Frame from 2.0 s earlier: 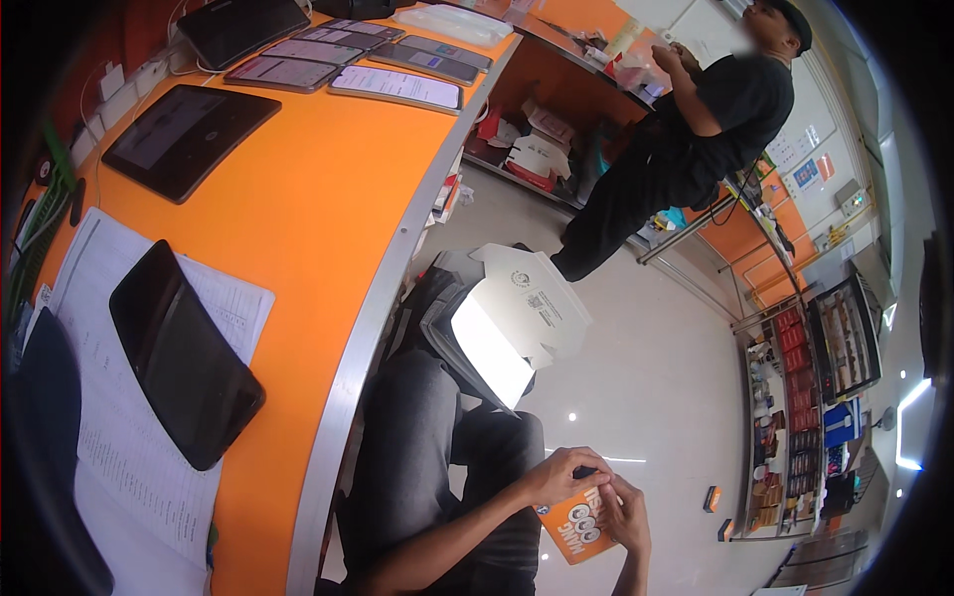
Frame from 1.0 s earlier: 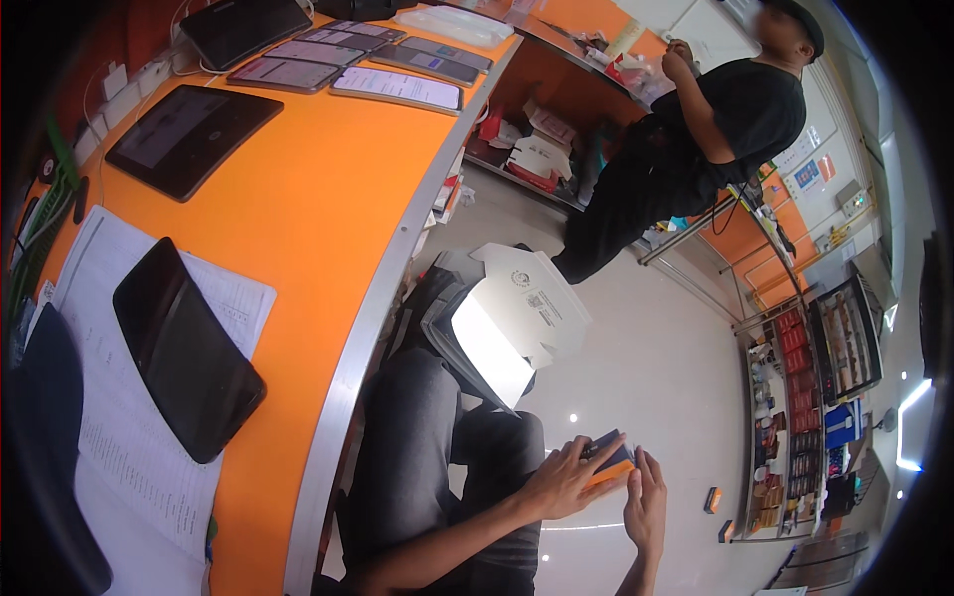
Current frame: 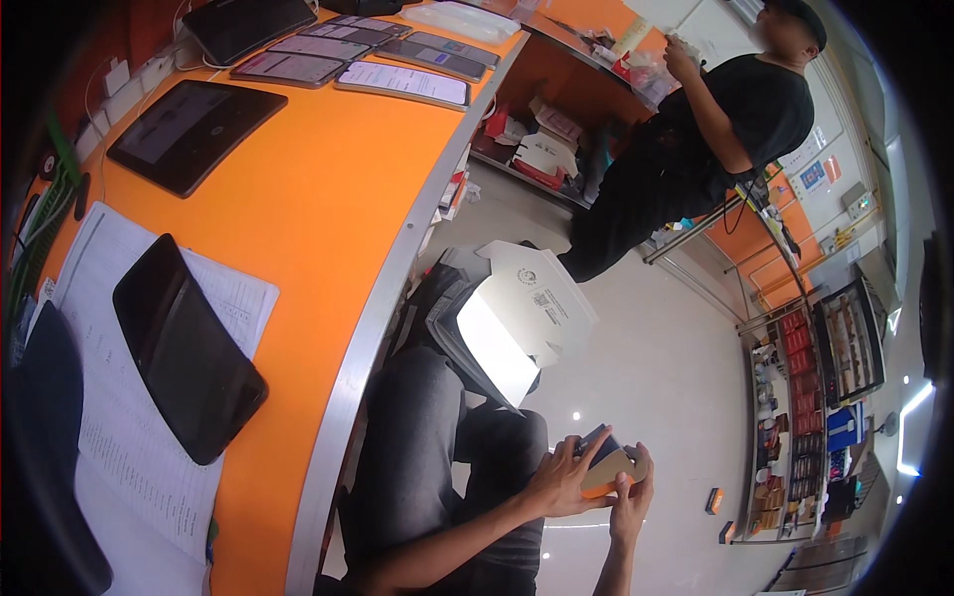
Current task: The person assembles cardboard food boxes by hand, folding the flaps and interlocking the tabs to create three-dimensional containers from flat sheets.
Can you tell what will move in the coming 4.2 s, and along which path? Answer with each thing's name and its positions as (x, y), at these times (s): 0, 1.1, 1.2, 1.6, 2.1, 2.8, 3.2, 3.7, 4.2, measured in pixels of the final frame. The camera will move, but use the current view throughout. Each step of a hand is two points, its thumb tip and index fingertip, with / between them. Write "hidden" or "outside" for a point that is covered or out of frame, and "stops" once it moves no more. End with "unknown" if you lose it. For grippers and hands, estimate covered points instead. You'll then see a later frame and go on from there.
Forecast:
orange and blue cardboard food box: (608, 463) (600, 454) (600, 453) (601, 454) (600, 453) (607, 490) (681, 502) (774, 484) (773, 506)
left hand: (612, 500)/(607, 427) (604, 476)/(606, 432) (604, 476)/(606, 432) (604, 479)/(610, 436) (599, 480)/(605, 436) (591, 474)/(600, 455) (566, 453)/(567, 435) (562, 429)/(562, 412) (538, 389)/(542, 385)
right hand: (620, 471)/(638, 445) (614, 461)/(619, 434) (613, 460)/(622, 431) (627, 455)/(628, 429) (614, 457)/(617, 429) (651, 478)/(650, 454) (590, 499)/(578, 488) (653, 500)/(646, 493) (522, 385)/(542, 382)

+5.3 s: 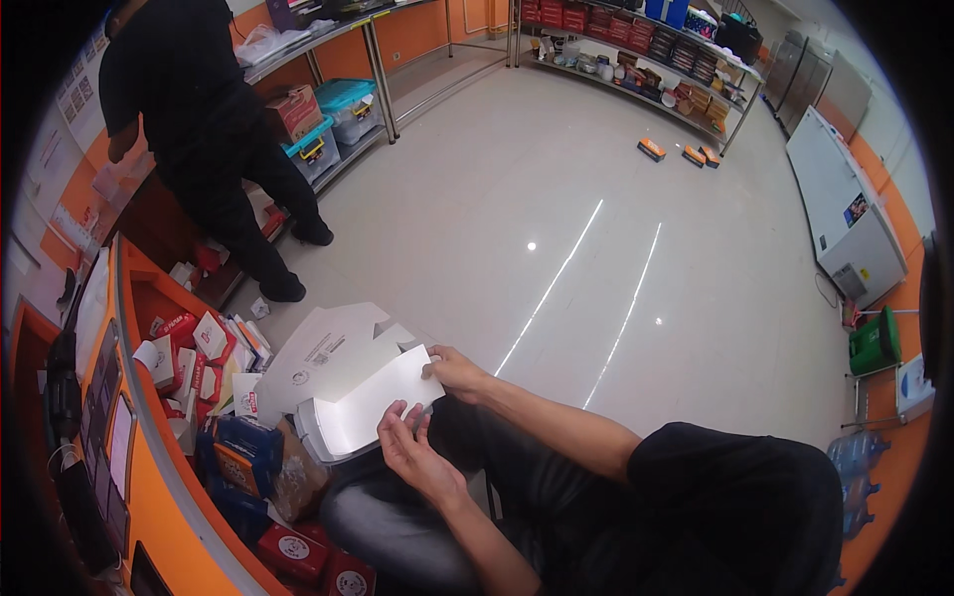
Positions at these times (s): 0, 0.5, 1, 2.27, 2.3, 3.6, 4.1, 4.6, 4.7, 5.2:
orange and blue cardboard food box with white inside: (358, 383) (471, 352) (477, 386) (486, 407) (487, 408) (487, 389) (491, 420) (483, 416) (483, 411) (478, 419)
left hand: (389, 419)/(395, 406) (374, 444)/(369, 395) (439, 415)/(399, 411) (549, 401)/(538, 393) (552, 403)/(539, 390) (541, 407)/(539, 405) (550, 400)/(552, 397) (542, 393)/(550, 394) (541, 394)/(551, 397) (535, 393)/(543, 381)
right hand: (423, 373)/(416, 360) (537, 327)/(522, 302) (539, 369)/(534, 340) (530, 397)/(539, 372) (532, 395)/(540, 370) (551, 343)/(547, 340) (547, 397)/(539, 383) (531, 384)/(537, 373) (526, 380)/(534, 370) (533, 386)/(534, 373)

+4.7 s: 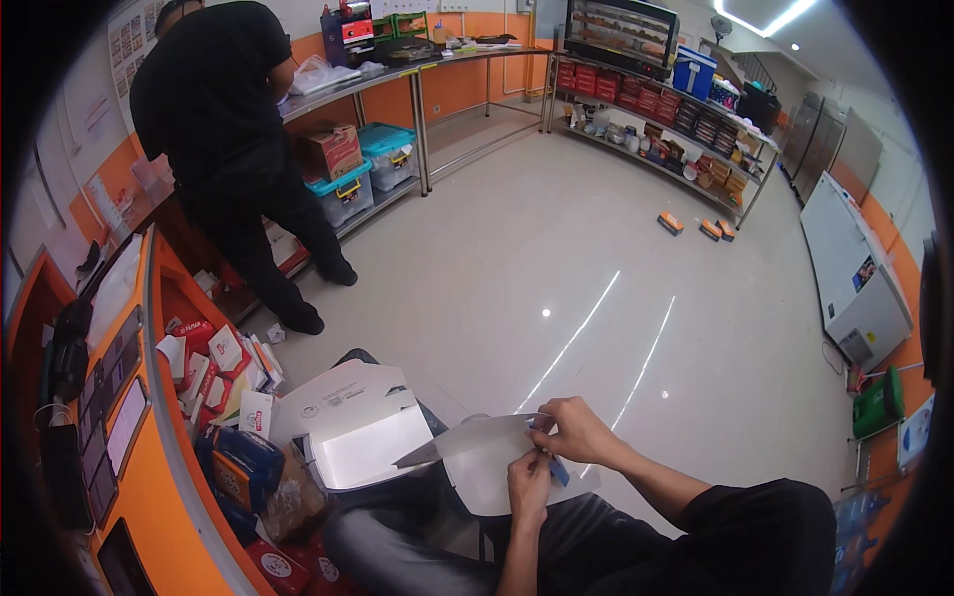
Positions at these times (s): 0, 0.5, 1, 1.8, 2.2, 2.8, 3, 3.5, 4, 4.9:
orange and blue cardboard food box with white inside: (492, 457) (488, 464) (486, 451) (488, 466) (486, 466) (485, 463) (485, 467) (485, 467) (467, 471) (476, 459)
left hand: (544, 450)/(554, 454) (539, 449)/(548, 438) (546, 448)/(555, 445) (546, 454)/(551, 445) (542, 452)/(548, 444) (541, 456)/(545, 447) (543, 454)/(547, 445) (529, 449)/(530, 443) (505, 451)/(513, 447) (514, 440)/(525, 436)
right hand: (533, 435)/(541, 427) (539, 442)/(540, 430) (526, 423)/(534, 420) (532, 445)/(533, 435) (531, 441)/(532, 435) (530, 439)/(536, 434) (534, 445)/(536, 438) (544, 454)/(537, 438) (567, 496)/(581, 441) (553, 482)/(549, 459)

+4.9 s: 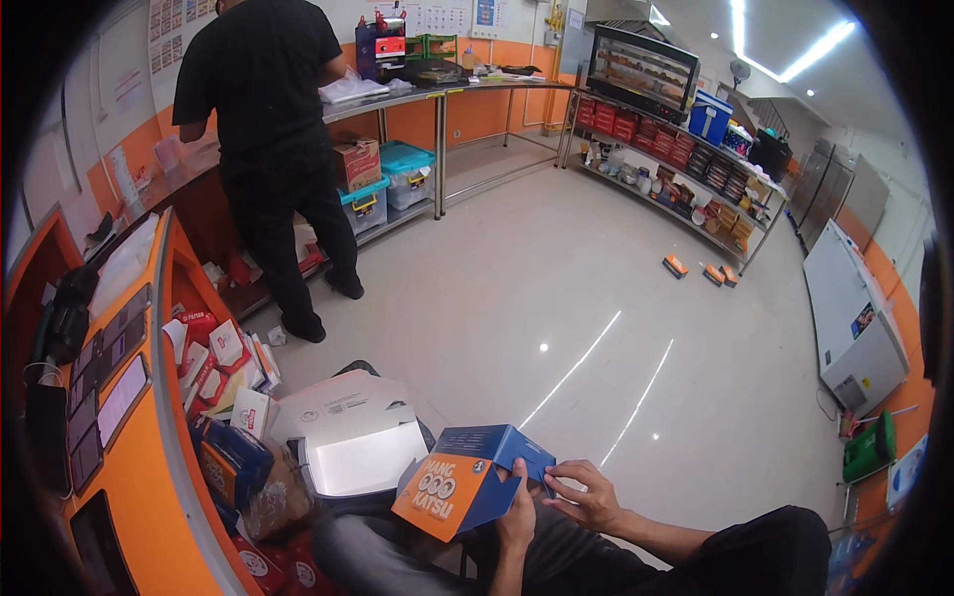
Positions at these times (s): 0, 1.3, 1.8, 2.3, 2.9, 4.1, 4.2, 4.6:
orange and blue cardboard food box with white inside: (473, 477) (475, 471) (482, 472) (480, 472) (487, 473) (498, 450) (493, 468) (499, 467)
left hand: (512, 462)/(522, 459) (504, 465)/(527, 461) (512, 473)/(532, 469) (502, 474)/(525, 468) (518, 476)/(544, 489) (496, 469)/(522, 459) (495, 469)/(523, 465) (505, 470)/(535, 469)
right hand: (545, 506)/(544, 482) (535, 496)/(538, 469) (538, 505)/(537, 478) (535, 504)/(531, 478) (539, 501)/(540, 477) (556, 488)/(544, 472) (557, 488)/(543, 476) (549, 486)/(536, 472)

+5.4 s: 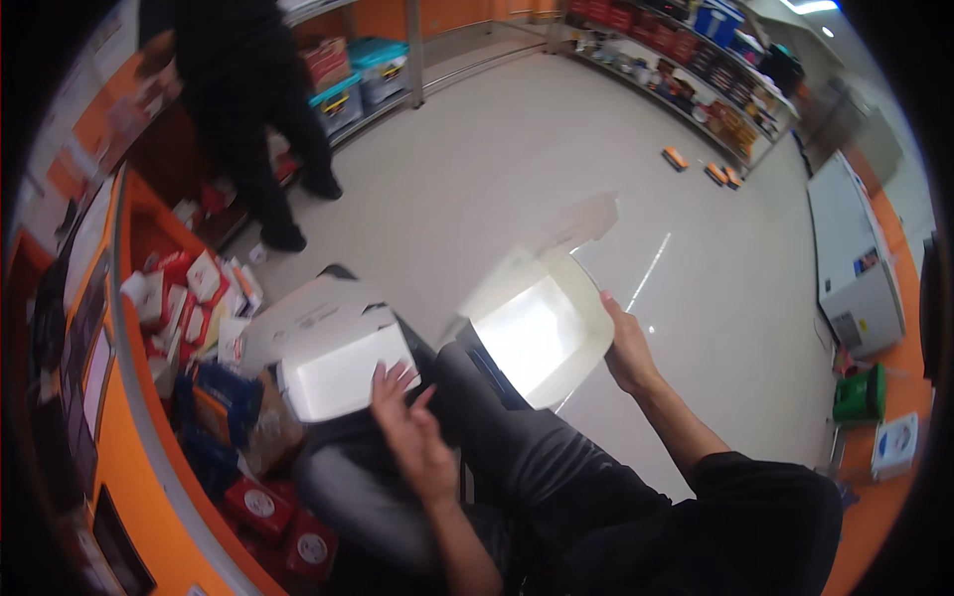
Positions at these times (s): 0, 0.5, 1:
orange and blue cardboard food box with white inside: (540, 320) (544, 383) (545, 408)
left hand: (414, 409)/(393, 372) (422, 469)/(480, 367) (512, 546)/(525, 374)
right hand: (606, 295)/(576, 307) (598, 299)/(573, 307) (574, 336)/(561, 341)

